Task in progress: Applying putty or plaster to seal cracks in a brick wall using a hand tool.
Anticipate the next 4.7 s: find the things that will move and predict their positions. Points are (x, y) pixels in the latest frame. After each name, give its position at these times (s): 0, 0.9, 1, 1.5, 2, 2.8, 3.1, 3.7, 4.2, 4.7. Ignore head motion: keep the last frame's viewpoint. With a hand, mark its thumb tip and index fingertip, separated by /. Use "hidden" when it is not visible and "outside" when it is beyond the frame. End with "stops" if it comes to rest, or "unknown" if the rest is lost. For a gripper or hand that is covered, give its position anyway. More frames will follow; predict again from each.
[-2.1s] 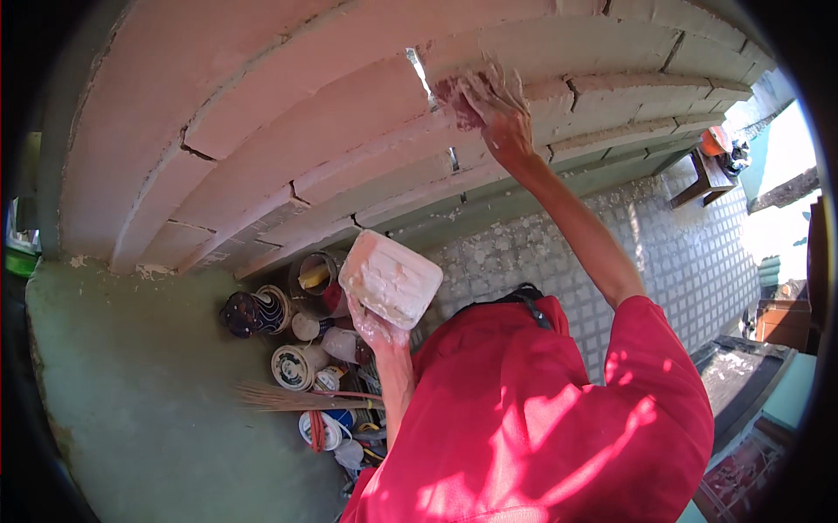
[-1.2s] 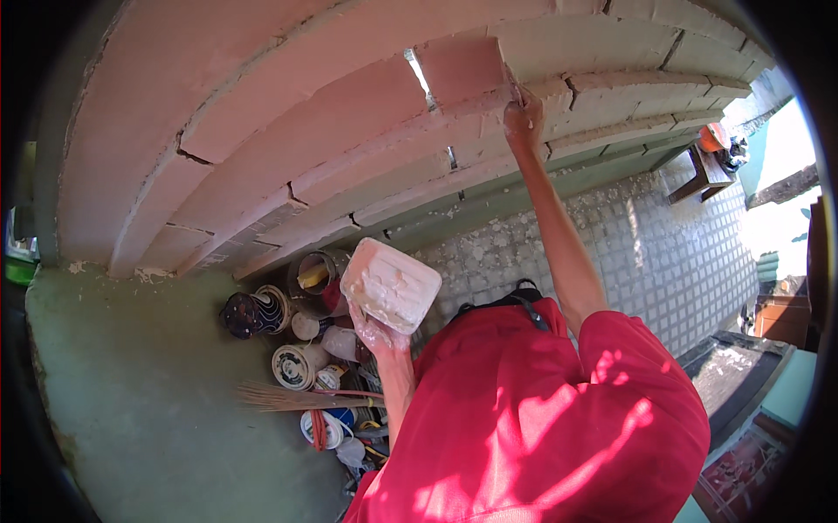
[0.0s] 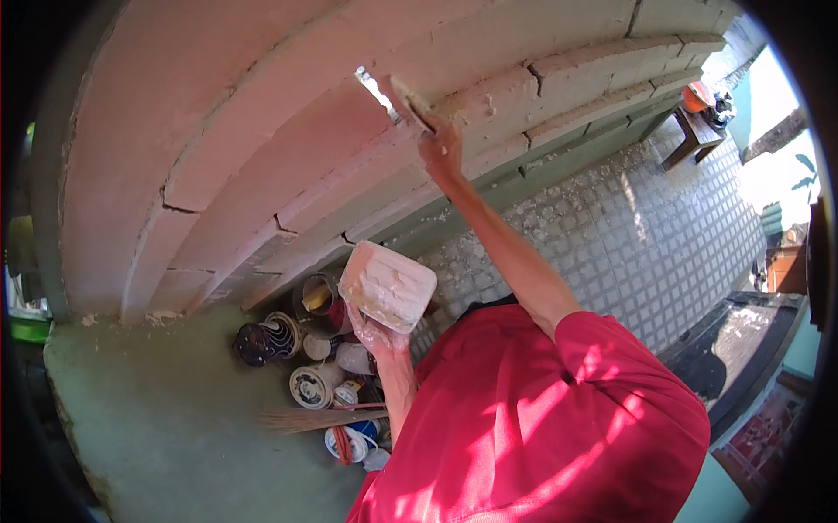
white rectangular putty tub: (388, 286) (373, 289) (373, 292) (375, 296) (381, 289) (401, 276) (377, 285) (365, 300) (355, 298) (356, 294)
red putty scraper: (410, 105) (400, 95) (434, 74) (413, 125) (403, 221) (418, 266) (378, 284) (364, 294) (365, 264) (373, 141)
left hand: (346, 304)/(357, 278) (333, 304)/(344, 278) (333, 308)/(343, 283) (336, 311)/(344, 288) (344, 298)/(355, 273) (364, 287)/(380, 263) (340, 290)/(355, 270) (328, 295)/(346, 279) (319, 290)/(336, 271) (318, 298)/(332, 278)
right hand: (432, 132)/(423, 109) (422, 118)/(408, 97) (440, 104)/(427, 81) (446, 147)/(431, 140) (421, 217)/(412, 207) (423, 269)/(426, 253) (384, 289)/(384, 279) (370, 291)/(362, 282) (376, 265)/(368, 253) (376, 157)/(379, 140)

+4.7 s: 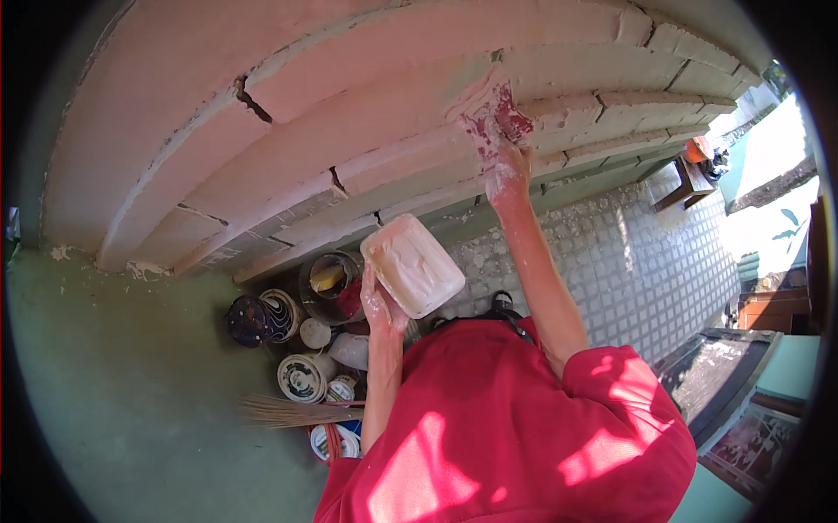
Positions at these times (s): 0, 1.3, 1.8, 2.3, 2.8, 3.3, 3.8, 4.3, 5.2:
white rectangular putty tub: (412, 265) (398, 273) (405, 277) (401, 279) (394, 279) (390, 282) (386, 285) hidden hidden
red putty scraper: (488, 112) (463, 110) (476, 122) (462, 114) (466, 111) (473, 99) (459, 78) (447, 101) (406, 133)
left hand: (369, 263)/(385, 244) (356, 274)/(371, 256) (362, 277)/(377, 258) (360, 277)/(375, 259) (351, 280)/(366, 262) unknown
right hand: (489, 127)/(491, 114) (455, 97)/(461, 96) (470, 119)/(477, 113) (460, 113)/(469, 110) (463, 107)/(470, 102) (468, 118)/(469, 105) (469, 96)/(452, 70) (455, 125)/(437, 101) (421, 149)/(396, 129)

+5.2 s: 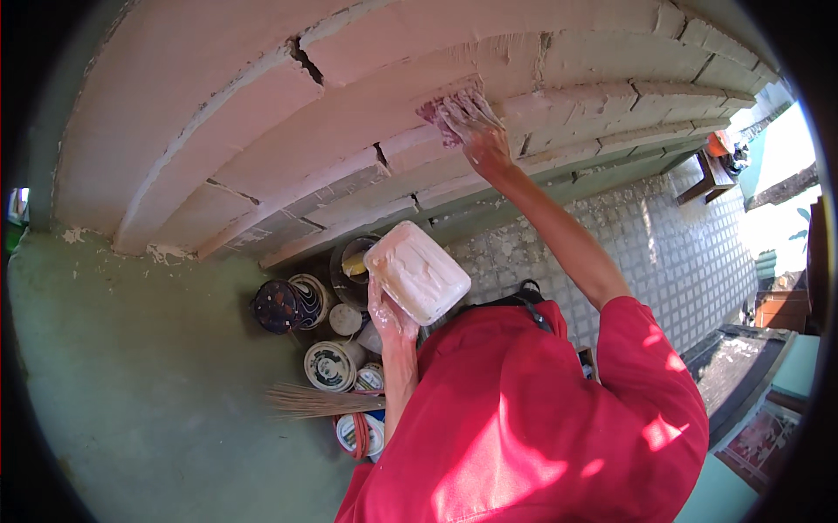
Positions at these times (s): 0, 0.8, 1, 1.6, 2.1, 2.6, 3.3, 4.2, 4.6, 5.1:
white rectangular putty tub: hidden (410, 289) (408, 290) (398, 290) (391, 289) (390, 281) (399, 295) (412, 290) (402, 292) (404, 288)
red putty scraper: (449, 112) (409, 89) (407, 81) (448, 131) (448, 110) (437, 124) (453, 142) (534, 75) (433, 103) (449, 92)
right hand: (463, 129)/(439, 109) (424, 115)/(400, 93) (417, 105)/(394, 84) (442, 148)/(443, 130) (427, 100)/(426, 101) (438, 100)/(433, 116) (449, 128)/(444, 128) (523, 97)/(523, 97) (430, 133)/(437, 114) (433, 128)/(442, 116)

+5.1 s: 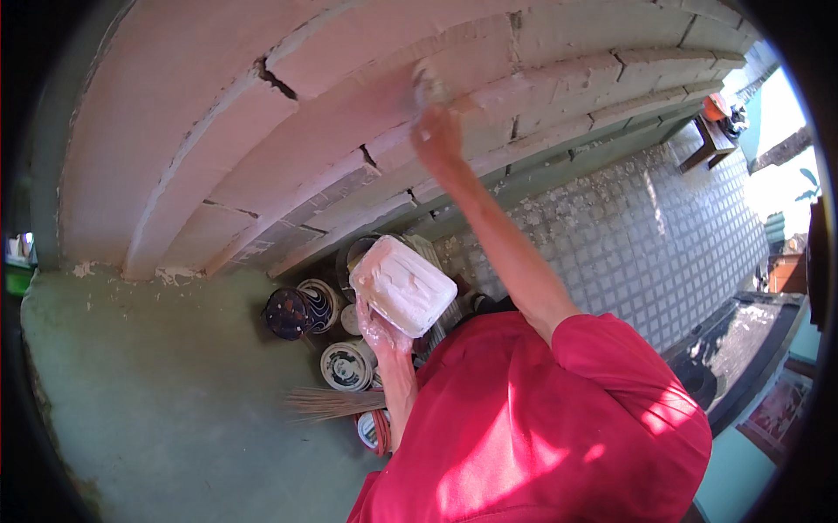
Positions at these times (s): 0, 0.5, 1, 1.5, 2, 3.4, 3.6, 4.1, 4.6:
white rectangular putty tub: (403, 285) (407, 287) (408, 287) (395, 298) (389, 310) (390, 306) (391, 297) (386, 298) (376, 315)
red putty scraper: (426, 86) (469, 52) (464, 46) (459, 57) (384, 109) (497, 61) (414, 104) (431, 89) (349, 152)
left hand: (359, 294)/(373, 270) (359, 297)/(373, 273) (362, 296)/(376, 271) (351, 309)/(363, 284) (349, 322)/(359, 296) (349, 317)/(360, 294) (349, 307)/(361, 284) (345, 309)/(357, 285) (337, 329)/(347, 306)
right hand: (414, 124)/(422, 111) (441, 89)/(452, 80) (431, 80)/(441, 65) (421, 100)/(432, 90) (386, 144)/(389, 95) (483, 96)/(488, 58) (415, 139)/(406, 98) (413, 126)/(426, 120) (357, 179)/(335, 140)

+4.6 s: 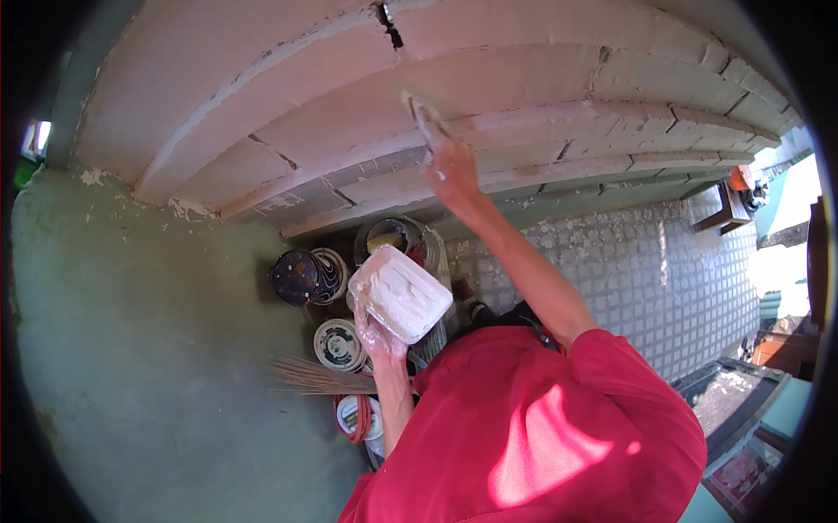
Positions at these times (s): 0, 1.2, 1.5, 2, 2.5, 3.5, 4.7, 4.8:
white rectangular putty tub: (401, 294) (396, 282) (397, 288) (402, 289) (415, 295) (392, 283) (375, 301) (376, 298)
red putty scraper: (427, 123) (452, 124) (453, 89) (457, 132) (454, 153) (430, 129) (450, 137) (444, 126)
left hand: (358, 299)/(371, 278) (350, 288)/(365, 267) (354, 295)/(367, 273) (356, 298)/(368, 275) (371, 307)/(380, 284) (347, 292)/(357, 269) (332, 310)/(344, 288) (332, 307)/(345, 285)
right hand: (425, 152)/(418, 106) (447, 152)/(436, 121) (443, 121)/(429, 89) (462, 159)/(462, 149) (478, 149)/(470, 144) (437, 112)/(447, 115) (447, 131)/(453, 129) (444, 113)/(453, 113)

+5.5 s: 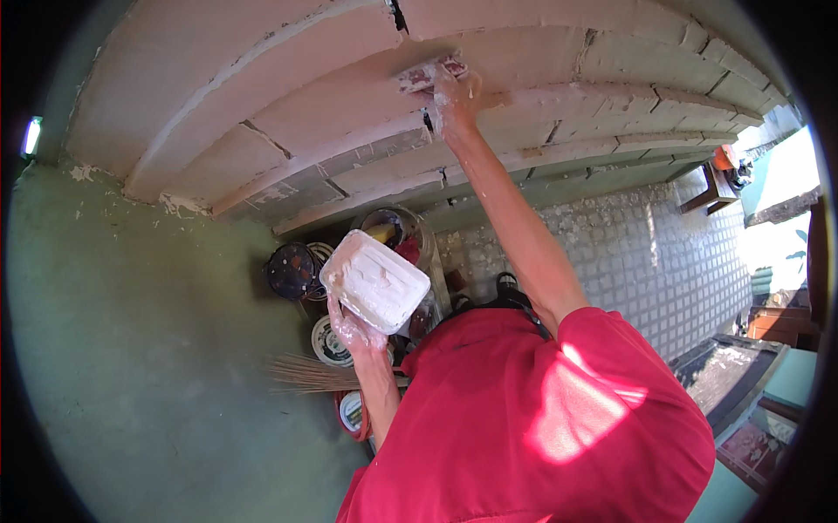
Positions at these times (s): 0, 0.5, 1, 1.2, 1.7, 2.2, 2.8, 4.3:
white rectangular putty tub: (375, 281) (375, 281) (372, 283) (366, 283) (360, 284) (353, 281) (357, 276) (337, 308)
red putty scraper: (432, 76) (444, 76) (479, 63) (394, 80) (444, 69) (517, 65) (489, 74) (329, 110)
left hand: (330, 292)/(340, 268) (331, 291)/(343, 267) (328, 292)/(339, 270) (322, 294)/(333, 271) (316, 297)/(328, 274) (311, 294)/(324, 271) (315, 286)/(328, 264) (299, 327)/(308, 304)
right hand: (444, 73)/(441, 77) (457, 72)/(452, 72) (459, 84)/(470, 83) (384, 109)/(396, 99) (429, 86)/(438, 72) (493, 86)/(497, 88) (464, 97)/(472, 79) (332, 116)/(332, 115)

